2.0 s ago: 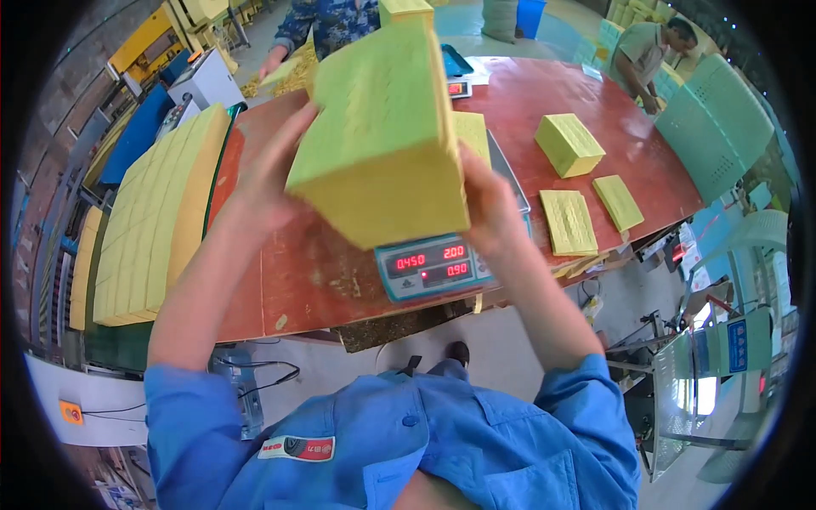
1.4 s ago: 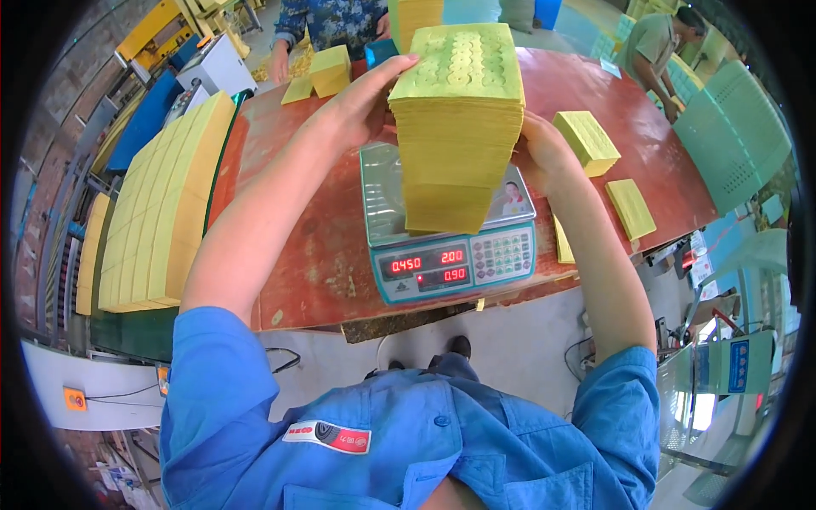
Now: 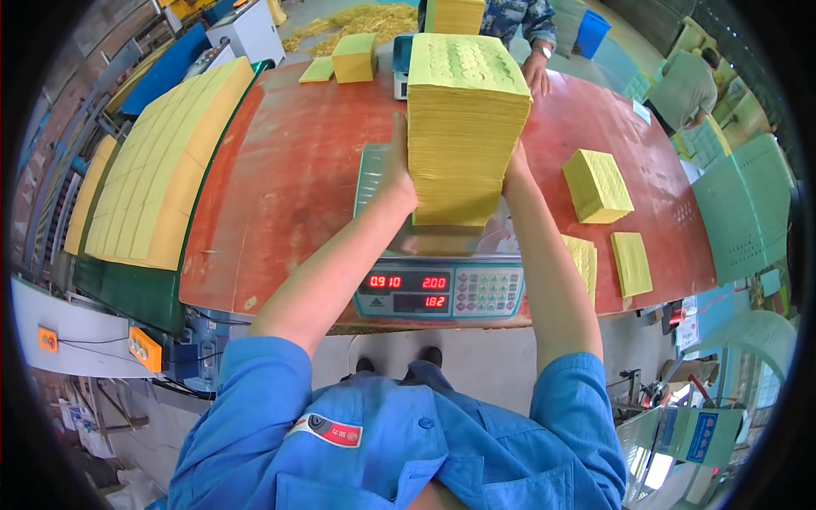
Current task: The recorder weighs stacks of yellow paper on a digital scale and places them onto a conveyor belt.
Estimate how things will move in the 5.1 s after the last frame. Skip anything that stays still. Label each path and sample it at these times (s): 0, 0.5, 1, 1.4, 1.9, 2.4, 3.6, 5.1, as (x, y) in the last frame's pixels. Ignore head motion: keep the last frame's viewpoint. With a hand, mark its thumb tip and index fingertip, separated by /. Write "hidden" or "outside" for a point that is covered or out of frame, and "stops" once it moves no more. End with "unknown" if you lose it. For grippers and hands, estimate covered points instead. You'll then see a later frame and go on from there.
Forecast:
thin bunch of yellow sheets: hidden hidden hidden hidden hidden hidden (597, 296) (586, 258)
left hand: (400, 114)/(442, 112) (392, 126)/(418, 123) (253, 202)/(285, 180) (224, 231)/(263, 218) (287, 157)/(314, 138) (469, 106)/(478, 69) (545, 276)/(532, 268) (465, 110)/(469, 81)
right hand: (491, 120)/(478, 119) (500, 107)/(474, 105) (593, 197)/(568, 183) (588, 274)/(570, 259) (588, 286)/(572, 271) (574, 273)/(561, 263) (609, 306)/(608, 284) (571, 270)/(569, 253)

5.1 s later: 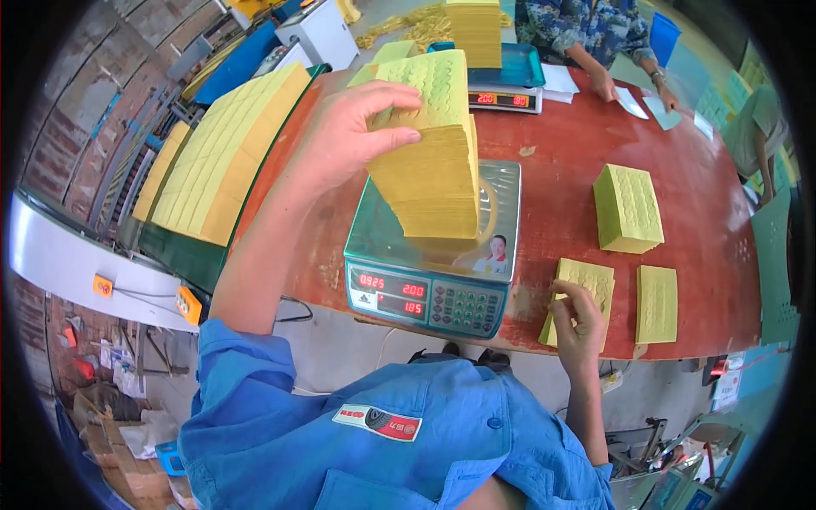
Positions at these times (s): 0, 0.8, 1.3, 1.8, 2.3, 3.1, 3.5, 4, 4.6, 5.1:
tall stack of yellow paper: (431, 150) (431, 150) (431, 150) (431, 150) (427, 142) (463, 209) (546, 270) (719, 287) (715, 270) (717, 262)
thin bunch of yellow sheets: hidden (573, 295) (585, 307) stops
left hand: (408, 134)/(415, 104) (536, 364)/(553, 344) (358, 275)/(372, 281) (287, 151)/(314, 151) (396, 81)/(411, 97) (442, 147)/(457, 171) (521, 194)/(535, 206) (705, 249)/(701, 236) (709, 239)/(705, 241) (692, 238)/(695, 227)
right hand: (562, 306)/(562, 287) (603, 315)/(607, 277) (628, 312)/(642, 288) (583, 262)/(587, 239) (502, 140)/(495, 134) (513, 280)/(515, 264) (612, 312)/(603, 285) (754, 302)/(754, 291) (741, 301)/(731, 297) (723, 305)/(735, 293)

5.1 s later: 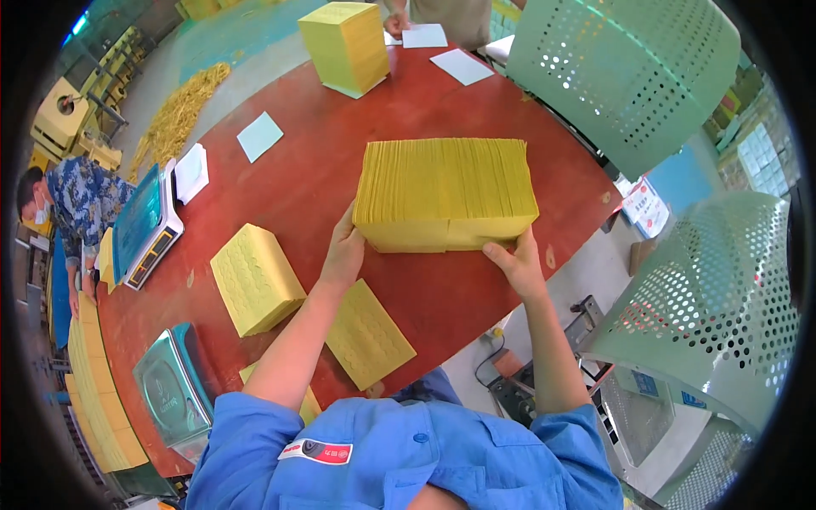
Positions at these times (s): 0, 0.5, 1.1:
tall stack of yellow paper: (445, 194) (422, 161) (447, 92)
left hand: (368, 218)/(372, 194) (358, 177)/(365, 156) (442, 123)/(433, 66)
right hand: (484, 245)/(506, 204) (495, 156)/(479, 145) (505, 104)/(496, 108)

